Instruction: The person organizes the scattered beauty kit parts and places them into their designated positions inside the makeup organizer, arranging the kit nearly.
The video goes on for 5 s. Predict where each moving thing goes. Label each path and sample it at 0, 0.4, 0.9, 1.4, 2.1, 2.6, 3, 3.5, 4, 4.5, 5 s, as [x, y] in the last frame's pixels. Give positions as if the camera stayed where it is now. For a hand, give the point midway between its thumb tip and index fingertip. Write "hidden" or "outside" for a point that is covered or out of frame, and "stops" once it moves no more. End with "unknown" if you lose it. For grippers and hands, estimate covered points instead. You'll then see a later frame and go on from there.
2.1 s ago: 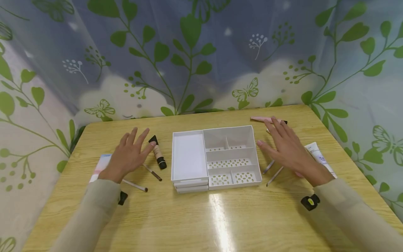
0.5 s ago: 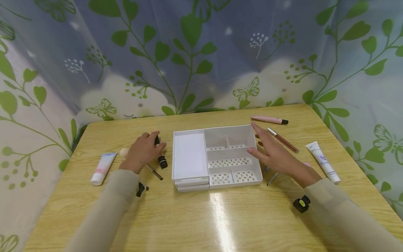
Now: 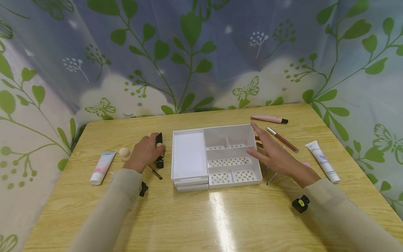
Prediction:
black and beige foundation tube: [160, 150] [159, 150] [157, 142] [160, 128] [176, 111] [191, 110] [202, 113] [209, 118] [212, 127] [218, 139] [220, 138]
left hand: [163, 138] [162, 138] [160, 130] [163, 116] [177, 103] [193, 105] [204, 110] [213, 109] [215, 123] [212, 131] [217, 134]

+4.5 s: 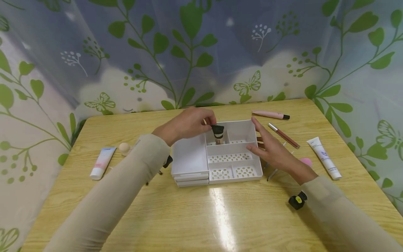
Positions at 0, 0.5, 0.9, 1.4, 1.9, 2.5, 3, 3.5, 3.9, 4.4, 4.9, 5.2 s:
left hand: [213, 127] [217, 130] [214, 127] [197, 124] [177, 126] [146, 132] [131, 136] [120, 140] [116, 148] [112, 148] [110, 149] [108, 151]

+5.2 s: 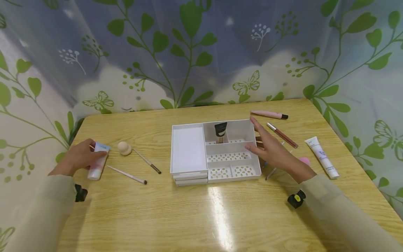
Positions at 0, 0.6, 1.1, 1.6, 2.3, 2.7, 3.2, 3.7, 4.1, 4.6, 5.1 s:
pale blue and pink tube: [98, 161] [90, 147] [99, 131] [119, 122] [140, 118] [157, 116] [188, 113] [206, 115] [207, 114] [209, 112] [209, 116]
left hand: [106, 150] [96, 135] [104, 119] [123, 110] [145, 107] [161, 104] [190, 104] [210, 107] [211, 105] [211, 103] [211, 108]

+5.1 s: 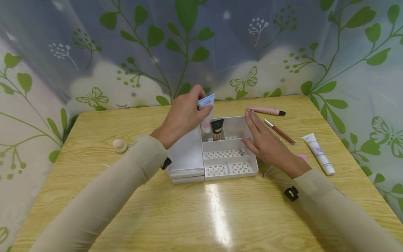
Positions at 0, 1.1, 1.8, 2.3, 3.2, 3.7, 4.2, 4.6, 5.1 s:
pale blue and pink tube: [206, 113] [207, 129] stops
left hand: [208, 105] [206, 124] [202, 122] [197, 120] [164, 124] [141, 129] [128, 135] [126, 140] [127, 140]

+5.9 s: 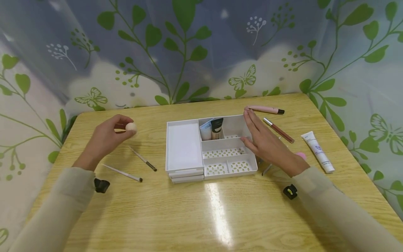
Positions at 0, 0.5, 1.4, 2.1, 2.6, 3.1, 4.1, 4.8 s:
beige makeup sponge: [132, 129] [143, 123] [159, 120] [172, 123] [189, 132] [204, 139] [221, 149] [225, 157]
left hand: [139, 127] [149, 121] [164, 118] [176, 122] [192, 130] [208, 138] [222, 148] [226, 155]

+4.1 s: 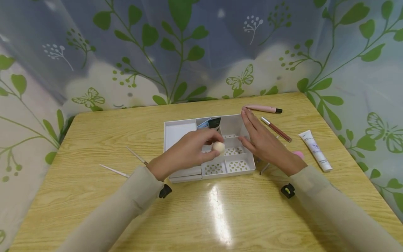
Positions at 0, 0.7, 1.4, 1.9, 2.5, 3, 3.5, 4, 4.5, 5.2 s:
beige makeup sponge: [219, 148] [222, 157] [220, 165] [219, 166] stops
left hand: [220, 148] [224, 154] [222, 160] [218, 162] [219, 161] [218, 156] [205, 146] [181, 135] [165, 133] [153, 144]

